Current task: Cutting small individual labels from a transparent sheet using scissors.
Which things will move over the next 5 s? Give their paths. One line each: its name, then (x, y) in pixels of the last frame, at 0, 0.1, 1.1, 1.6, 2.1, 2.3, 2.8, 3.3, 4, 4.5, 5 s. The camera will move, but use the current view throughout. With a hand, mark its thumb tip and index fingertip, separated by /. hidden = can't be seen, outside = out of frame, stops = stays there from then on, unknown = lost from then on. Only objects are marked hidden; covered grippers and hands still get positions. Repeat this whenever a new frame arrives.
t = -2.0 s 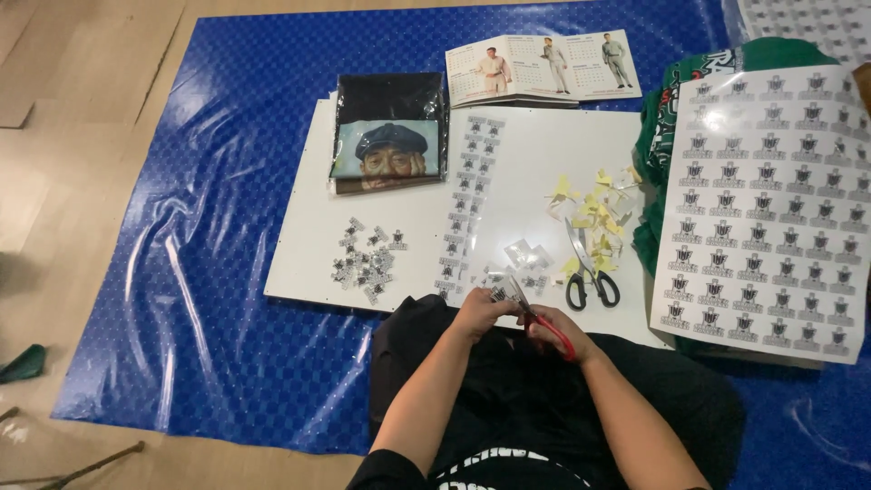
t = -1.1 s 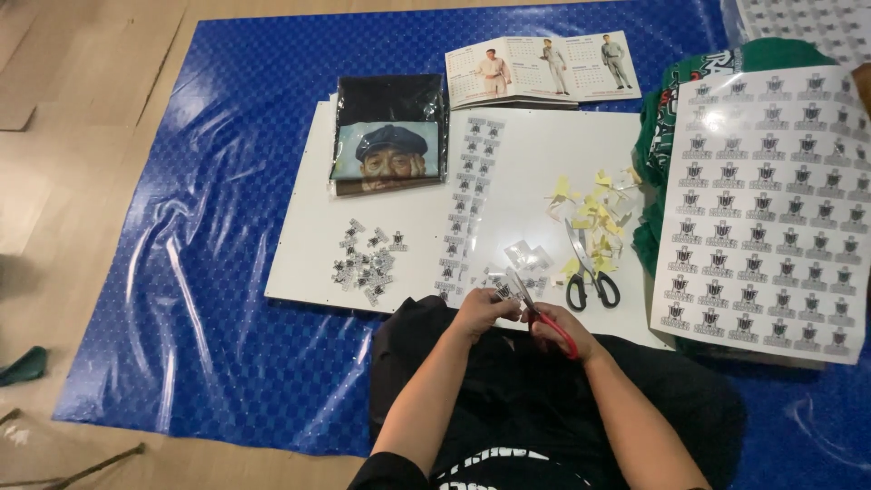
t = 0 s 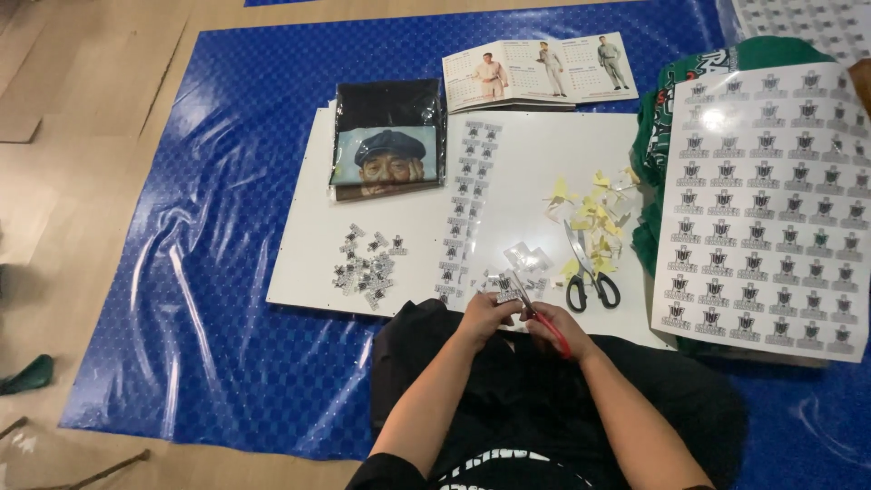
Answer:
left hand: (526, 305)/(517, 311) (521, 301)/(518, 308) (515, 303)/(515, 310) (513, 303)/(513, 312) (513, 306)/(511, 315) (513, 304)/(513, 312) (512, 302)/(511, 313) (513, 304)/(514, 313) (515, 304)/(516, 311) (512, 298)/(514, 302) (508, 301)/(509, 302)

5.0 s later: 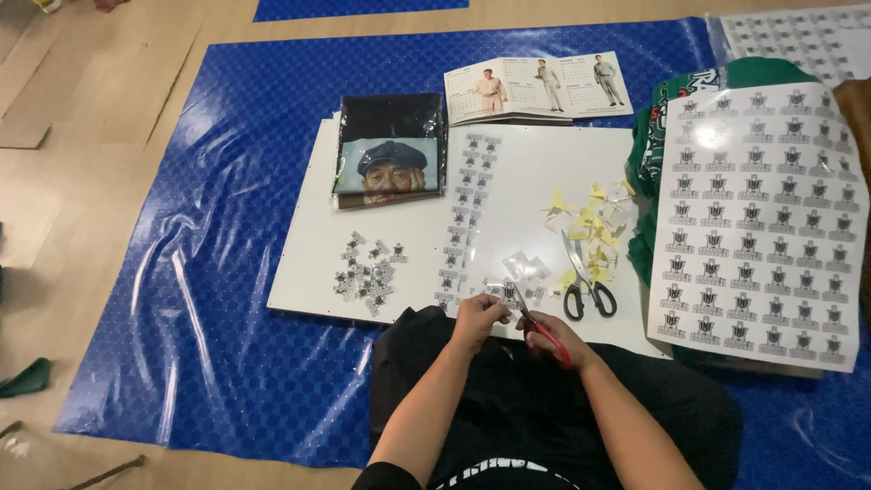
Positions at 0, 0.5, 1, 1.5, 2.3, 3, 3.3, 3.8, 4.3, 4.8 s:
small transparent printed label: (508, 294) (506, 296) (507, 302) (510, 305) (512, 308) (515, 315) (515, 315) (512, 313) (506, 303) (506, 301)
left hand: (506, 308)/(507, 309) (510, 309)/(512, 313) (518, 317)/(516, 324) (517, 313)/(510, 320) (521, 317)/(518, 324) (514, 321)/(512, 324) (512, 323)/(511, 325) (512, 321)/(511, 320) (511, 314)/(510, 316) (506, 312)/(505, 315)

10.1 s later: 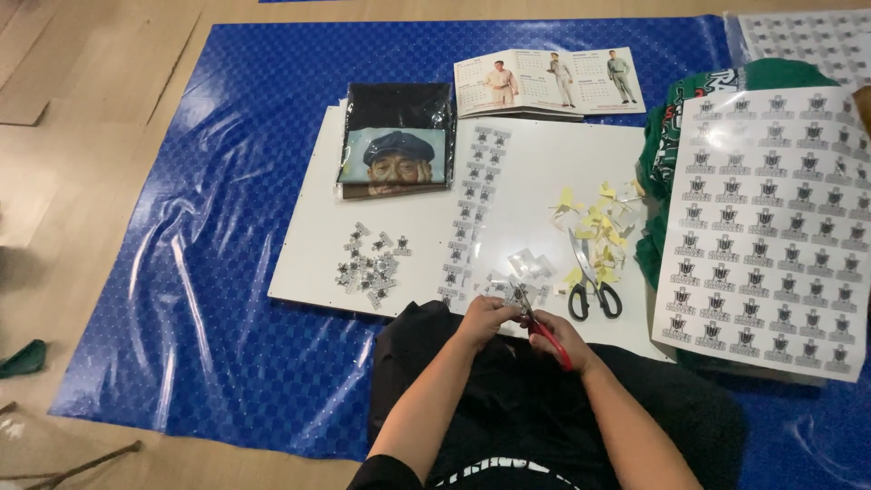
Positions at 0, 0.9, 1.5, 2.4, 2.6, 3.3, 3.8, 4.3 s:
small transparent printed label: (519, 299) (518, 307) (516, 309) (517, 317) (517, 318) (519, 314) (519, 316) (519, 305)

